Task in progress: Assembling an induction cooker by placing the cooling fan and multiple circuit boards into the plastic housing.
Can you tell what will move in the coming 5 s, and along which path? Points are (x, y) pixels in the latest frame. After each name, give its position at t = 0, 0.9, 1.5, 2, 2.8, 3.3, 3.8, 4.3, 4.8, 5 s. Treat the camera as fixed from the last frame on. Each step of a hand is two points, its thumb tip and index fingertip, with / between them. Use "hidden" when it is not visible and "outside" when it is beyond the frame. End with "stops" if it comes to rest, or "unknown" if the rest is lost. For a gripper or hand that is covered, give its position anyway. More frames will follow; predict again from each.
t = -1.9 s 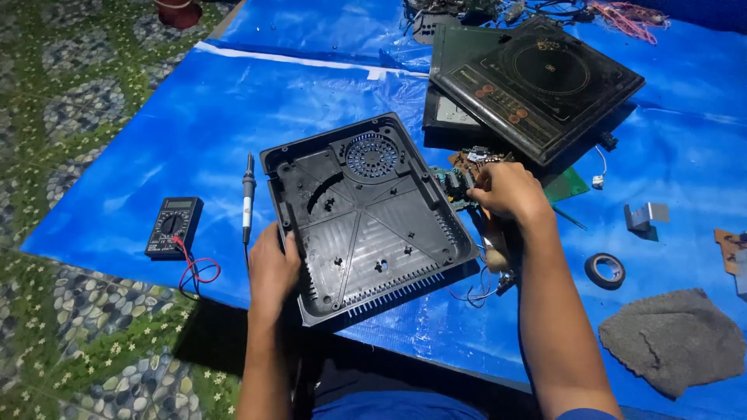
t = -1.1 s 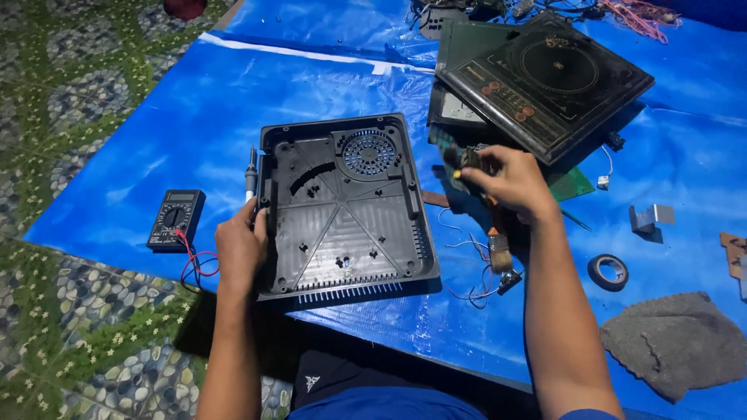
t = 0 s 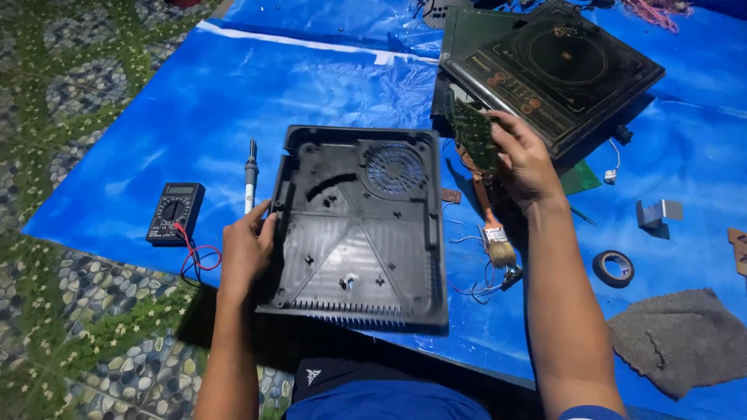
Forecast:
black plastic cooker housing: (356, 226) (369, 273) (362, 264) (373, 263) (379, 262) (381, 260) (381, 261) (384, 261) (381, 248) (382, 250)
green circuit board: (474, 135) (346, 182) (344, 190) (354, 187) (355, 188) (299, 180) stops
left hand: (272, 220)/(269, 204) (289, 238)/(293, 219) (283, 230)/(283, 209) (306, 231)/(318, 204) (323, 229)/(324, 203) (324, 230)/(320, 200) (330, 238)/(322, 202) (334, 241)/(322, 203) (319, 254)/(319, 224) (318, 255)/(314, 221)
right hand: (485, 127)/(485, 111) (379, 178)/(354, 165) (375, 182)/(348, 170) (395, 166)/(380, 145) (411, 180)/(395, 170) (315, 136)/(316, 89) (321, 71)/(325, 32) (318, 141)/(324, 104) (414, 182)/(406, 134) (425, 207)/(415, 156)

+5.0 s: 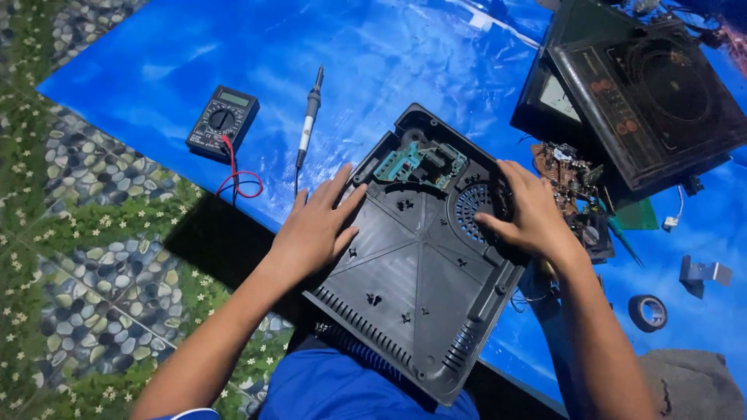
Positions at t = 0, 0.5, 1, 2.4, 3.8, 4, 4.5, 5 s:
green circuit board: (420, 165) (402, 168) (409, 162) (410, 163) (425, 161) (420, 167) stops
left hand: (356, 227)/(364, 186) (372, 212)/(382, 174) (371, 210)/(379, 171) (384, 201)/(389, 161) (395, 206)/(392, 154) (392, 208)/(382, 138) (361, 213)/(372, 169) (374, 204)/(382, 161)
right hand: (480, 218)/(496, 161) (404, 182)/(398, 166) (435, 169)/(447, 138) (430, 171)/(436, 141) (519, 6)/outside (501, 57)/outside (474, 177)/(479, 133) (432, 169)/(436, 138)

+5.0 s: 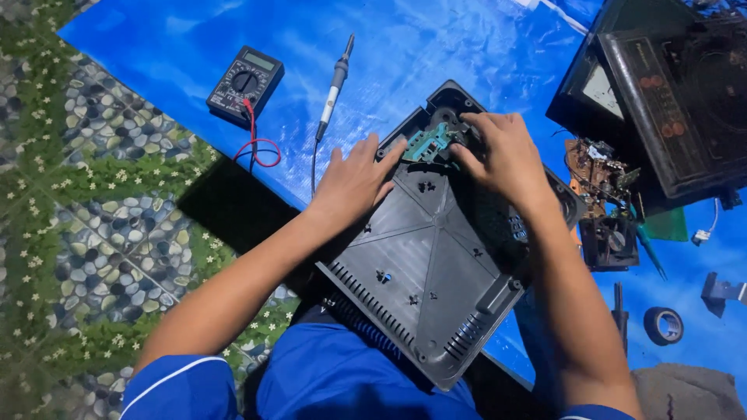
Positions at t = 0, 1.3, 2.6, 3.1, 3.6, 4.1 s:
left hand: (390, 180)/(403, 136) (402, 181)/(417, 141) (415, 183)/(409, 130) stops
right hand: (456, 149)/(464, 116) (457, 148)/(453, 133) outside/(575, 17) (491, 52)/(523, 6) (543, 43)/outside (531, 10)/outside

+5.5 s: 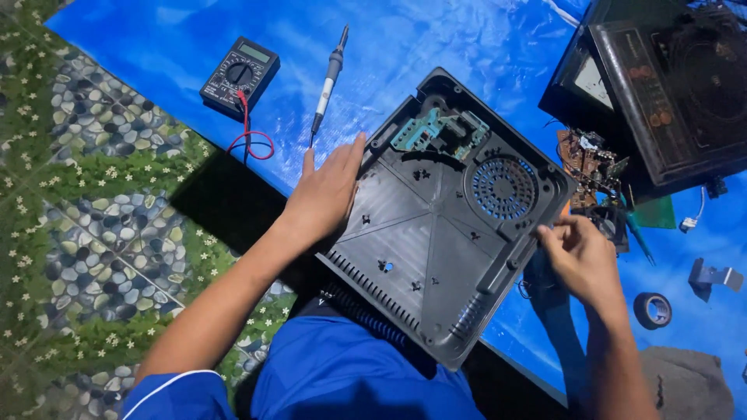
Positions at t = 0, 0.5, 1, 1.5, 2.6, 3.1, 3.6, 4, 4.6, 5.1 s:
black plastic cooker housing: (437, 216) (439, 188) (428, 186) (431, 184) (426, 200) stops
black cooling fan: (607, 228) (607, 228) (607, 228) (607, 228) (708, 324) (608, 299) (623, 292) (625, 275) (678, 266) (682, 258)
left hand: (354, 184)/(357, 135) (358, 183)/(359, 129) (358, 192)/(348, 142) (350, 194)/(353, 151) (388, 221)/(397, 194) (507, 218)/(518, 155) (589, 243)/(570, 213) (629, 235)/(594, 259) (616, 208)/(599, 219) (652, 265)/(619, 291)
right hand: (543, 233)/(558, 225) (549, 181)/(561, 174) (587, 193)/(598, 181) (613, 277)/(636, 263) (728, 353)/(687, 295) (597, 317)/(637, 279) (583, 307)/(638, 280) (586, 288)/(631, 269) (652, 281)/(697, 283) (642, 265)/(703, 275)

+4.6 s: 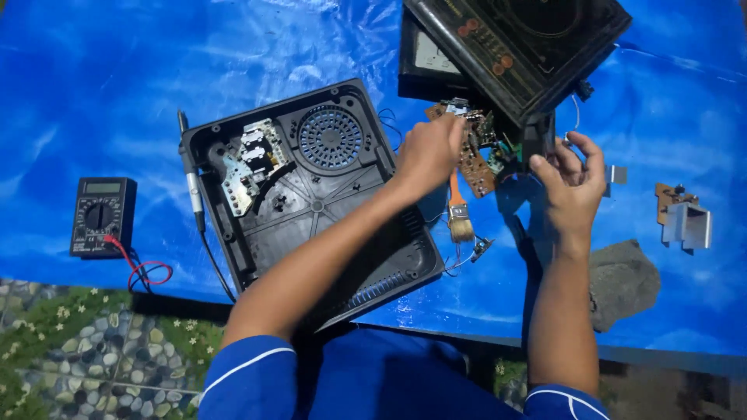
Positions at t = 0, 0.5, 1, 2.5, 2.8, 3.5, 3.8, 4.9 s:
black cooling fan: (537, 140) (535, 132) (535, 126) (328, 138) (329, 137) (326, 139) (321, 141) (320, 139)
thin black wire: hidden hidden hidden (288, 305) (285, 310) (281, 309) (284, 309) (326, 257)
left hand: (461, 119)/(461, 133) (508, 158)/(504, 190) (501, 174)/(489, 191) (260, 280)/(261, 329) (257, 291)/(257, 329) (252, 292)/(261, 326) (258, 292)/(267, 330) (300, 244)/(293, 276)
right hand: (534, 158)/(571, 136) (519, 149)/(570, 128) (515, 136)/(573, 119) (336, 164)/(331, 116) (354, 161)/(333, 112) (358, 157)/(324, 111) (362, 155)/(338, 116) (344, 237)/(336, 233)

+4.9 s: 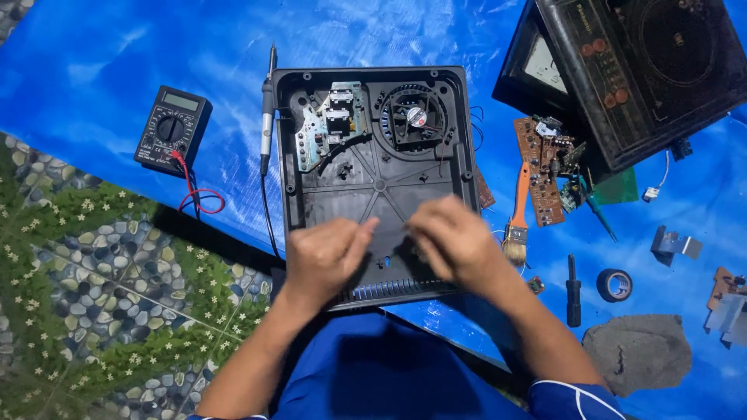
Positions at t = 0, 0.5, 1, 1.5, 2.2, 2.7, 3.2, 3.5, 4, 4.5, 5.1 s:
green circuit board: (331, 123) (331, 123) (331, 123) (335, 107) (330, 118) (331, 111) (330, 104) (328, 104) (335, 107) stops
black cooling fan: (416, 119) (416, 119) (416, 119) (391, 108) (378, 116) (367, 122) (367, 122) (367, 122) (367, 122) hidden hidden
thin black wire: (391, 243) (385, 80) (388, 64) (363, 80) (368, 103) (371, 120) (398, 178) (401, 175) (404, 175) (352, 125) (333, 142)
left hand: (370, 222)/(350, 252) (312, 72)/(300, 101) (325, 91)/(318, 118) (322, 84)/(332, 105) (325, 91)/(326, 105) (304, 94)/(295, 100) (327, 107)/(305, 94) (319, 97)/(311, 97) (320, 89)/(314, 109) stops
right hand: (413, 227)/(408, 221) (447, 88)/(446, 80) (443, 66)/(443, 63) (379, 93)/(375, 61) (340, 104)/(329, 89) (353, 83)/(338, 80) (364, 81)/(346, 77) (366, 78)/(354, 77) (371, 83)/(358, 81) (363, 87)/(361, 93) (351, 80)/(356, 92)

